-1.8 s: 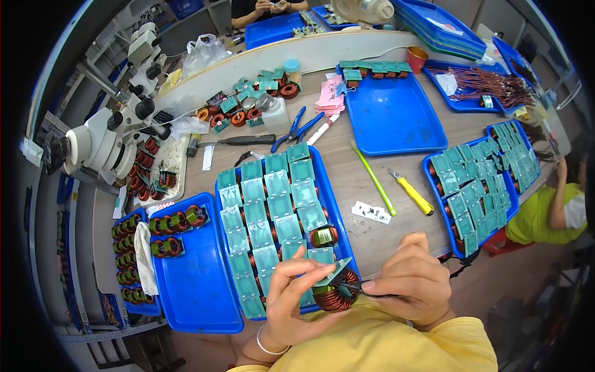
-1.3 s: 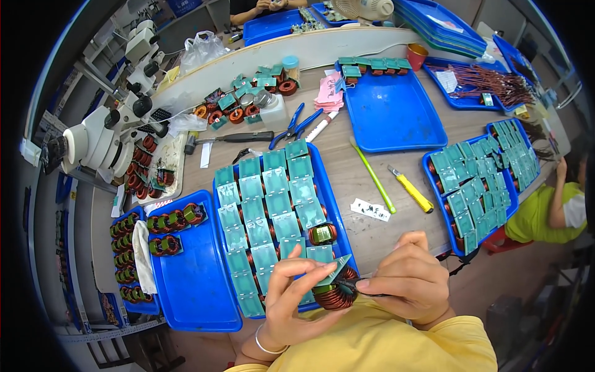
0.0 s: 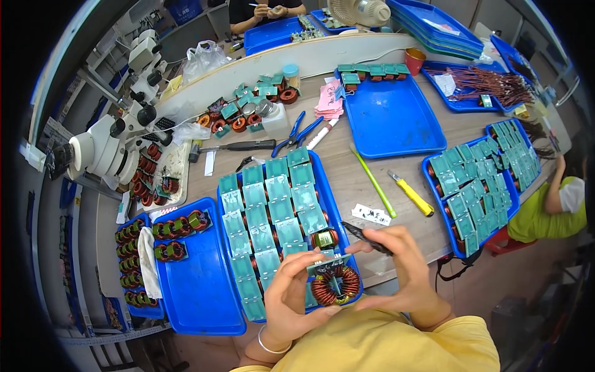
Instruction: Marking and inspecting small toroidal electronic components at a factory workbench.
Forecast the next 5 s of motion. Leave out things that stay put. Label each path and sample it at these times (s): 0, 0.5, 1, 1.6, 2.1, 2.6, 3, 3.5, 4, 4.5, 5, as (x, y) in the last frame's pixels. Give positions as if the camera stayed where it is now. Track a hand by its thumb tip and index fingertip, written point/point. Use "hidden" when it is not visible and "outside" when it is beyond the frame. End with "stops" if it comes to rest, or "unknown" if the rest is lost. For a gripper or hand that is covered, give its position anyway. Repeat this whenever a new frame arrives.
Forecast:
black tweezers: (368, 239) (373, 242) (375, 248) (371, 240) (363, 258) (354, 266) (361, 238) (335, 230) (374, 209) (387, 218) (384, 250)
copper toroidal coil on green board: (335, 282) (338, 281) (339, 285) (335, 286) (330, 278) (325, 279) (332, 270) (312, 284) (191, 246) stops
copper toroidal coil on green board: (309, 296) (309, 296) (309, 296) (309, 296) (309, 296) (309, 296) (309, 296) (309, 296) (309, 296) (309, 296) (335, 285)
left hand: (342, 309)/(317, 254) (339, 306)/(317, 255) (339, 310)/(319, 259) (340, 309)/(316, 263) (328, 287)/(312, 263) (321, 288)/(308, 265) (330, 287)/(309, 255) (314, 300)/(312, 274) (198, 256)/(184, 240) (313, 311)/(301, 287) (341, 298)/(318, 243)
right hand: (355, 300)/(367, 233) (349, 302)/(371, 236) (350, 306)/(376, 242) (351, 302)/(370, 238) (340, 294)/(361, 252) (333, 295)/(352, 265) (340, 288)/(360, 231) (328, 292)/(336, 217) (364, 253)/(373, 199) (377, 251)/(386, 206) (362, 301)/(387, 243)

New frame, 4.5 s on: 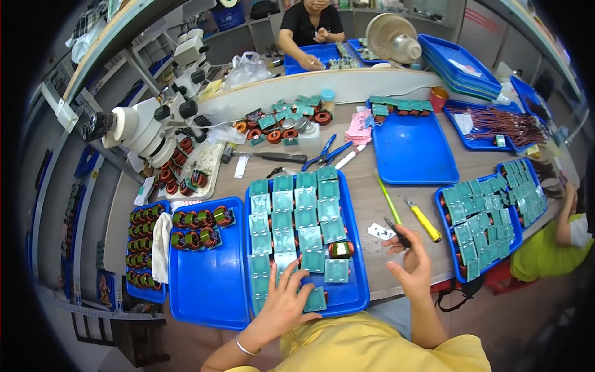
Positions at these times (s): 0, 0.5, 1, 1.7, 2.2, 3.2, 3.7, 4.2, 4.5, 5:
black tweezers: (399, 234) (395, 256) (405, 253) (407, 257) (408, 258) (389, 267) (406, 261) (389, 270) stops
copper toroidal coil on green board: (315, 299) (349, 284) (367, 286) (367, 286) (368, 288) (364, 301) (354, 298) stops
left hand: (319, 316)/(312, 290) (353, 296)/(338, 247) (370, 313)/(363, 264) (370, 317)/(358, 265) (363, 317)/(349, 263) (368, 326)/(357, 278) (361, 327)/(349, 274) (361, 324)/(355, 275) (359, 324)/(353, 276) (353, 331)/(348, 273)
right hand: (387, 263)/(399, 224) (370, 303)/(399, 249) (368, 308)/(406, 246) (367, 308)/(405, 250) (366, 311)/(407, 250) (361, 324)/(393, 258) (377, 323)/(405, 253) (363, 319)/(387, 263) (361, 321)/(392, 265) (358, 329)/(390, 265)

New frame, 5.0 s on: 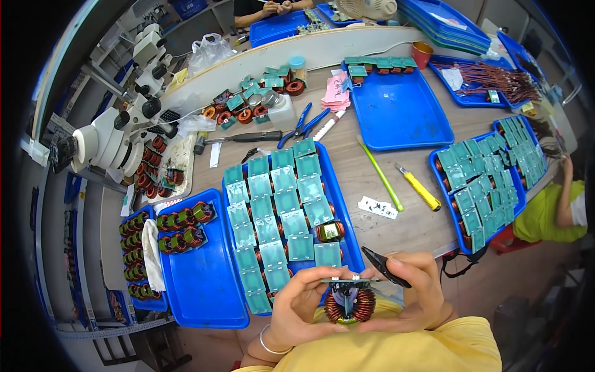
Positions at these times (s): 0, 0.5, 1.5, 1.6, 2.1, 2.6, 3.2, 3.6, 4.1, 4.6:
black tweezers: (385, 267) (392, 259) (383, 269) (383, 271) (386, 263) (393, 270) (390, 257) (387, 291) (376, 294) (371, 290)
copper toroidal coil on green board: (350, 300) (348, 296) (349, 299) (348, 300) (354, 299) (358, 300) (357, 295) (349, 286) (347, 286) (343, 286)
left hand: (350, 332)/(336, 270) (351, 327)/(334, 268) (351, 327)/(337, 280) (351, 327)/(337, 281) (350, 333)/(339, 270) (349, 333)/(344, 272) (352, 330)/(341, 266) (358, 311)/(338, 260) stops
right hand: (355, 328)/(384, 263) (363, 322)/(387, 253) (358, 318)/(381, 263) (358, 318)/(382, 264) (358, 324)/(381, 259) (355, 326)/(396, 261) (355, 325)/(391, 253) (390, 292)/(389, 278) (374, 302)/(378, 285) (372, 297)/(372, 280)

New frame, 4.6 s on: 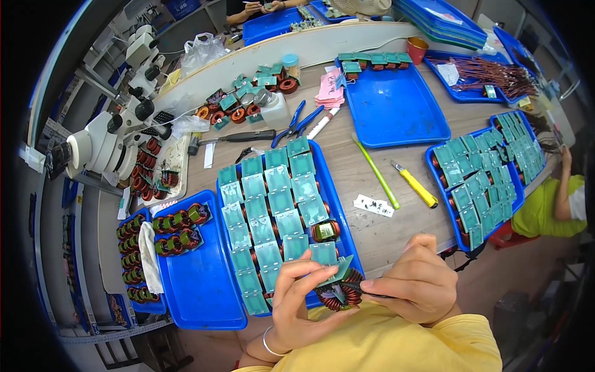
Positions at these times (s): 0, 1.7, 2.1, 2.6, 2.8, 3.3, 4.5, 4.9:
black tweezers: (366, 291) (368, 288) (368, 288) (359, 295) (354, 306) (405, 246) (406, 222) (407, 224)
copper toroidal coil on green board: (339, 286) (338, 285) (337, 286) (336, 284) (338, 282) (337, 282) (204, 267) (207, 237)
left hand: (356, 308)/(333, 271) (353, 305)/(332, 268) (353, 306)/(333, 266) (355, 301)/(332, 261) (352, 298)/(329, 260) (345, 314)/(315, 258) (211, 280)/(196, 260) (210, 252)/(197, 228)
right hand: (369, 298)/(367, 281) (363, 290)/(365, 281) (364, 292)/(363, 278) (360, 294)/(355, 280) (355, 303)/(350, 290) (395, 265)/(400, 243) (413, 230)/(408, 221) (412, 232)/(407, 222)

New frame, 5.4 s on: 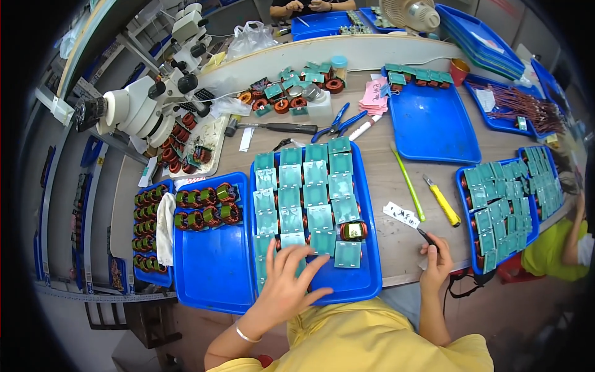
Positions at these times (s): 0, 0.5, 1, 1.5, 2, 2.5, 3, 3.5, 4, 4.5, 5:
black tweezers: (428, 238) (424, 234) (485, 193) (477, 196) (430, 159) (415, 158) (400, 164) (429, 151) (437, 180) (417, 182) (394, 140)
copper toroidal coil on green board: (348, 254) (350, 255) (399, 196) (393, 243) (371, 221) (368, 225) (365, 230) (363, 217) (361, 215) (363, 215) (354, 166)
left hand: (328, 292)/(323, 262) (355, 268)/(345, 243) (411, 234)/(400, 153) (378, 281)/(382, 194) (375, 260)/(360, 184) (370, 260)/(354, 191) (374, 270)/(349, 199) (376, 257)/(346, 189) (374, 252)/(351, 180) (376, 251)/(354, 181) (364, 189)/(343, 148)
right hand: (430, 245)/(428, 236) (430, 242)/(426, 232) (470, 221)/(479, 175) (389, 282)/(477, 188) (389, 247)/(427, 144) (393, 242)/(406, 144) (381, 248)/(390, 149) (411, 212)/(415, 138) (438, 190)/(437, 175) (418, 193)/(423, 165) (398, 146)/(393, 130)

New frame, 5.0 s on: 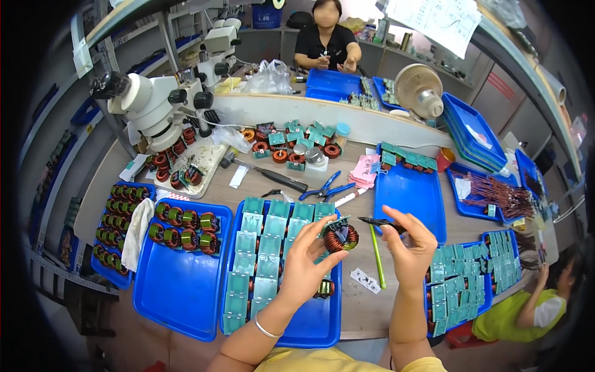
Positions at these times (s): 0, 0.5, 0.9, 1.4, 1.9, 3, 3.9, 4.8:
black tweezers: (381, 223) (386, 250) (378, 279) (369, 280) (369, 280) (406, 247) (381, 256) (387, 243)
copper toroidal coil on green board: (340, 235) (344, 244) (343, 273) (345, 282) (345, 281) (346, 268) (353, 287) (349, 286)
left hand: (345, 256)/(335, 218) (348, 266)/(334, 226) (353, 297)/(332, 249) (357, 306)/(339, 261) (358, 304)/(342, 260) (350, 295)/(335, 240) (359, 318)/(348, 260) (355, 314)/(349, 259)
right hand: (383, 228)/(384, 215) (379, 257)/(387, 241) (372, 283)/(381, 267) (368, 290)/(376, 278) (373, 289)/(379, 274) (380, 287)/(407, 244) (349, 315)/(387, 252) (362, 307)/(394, 236)

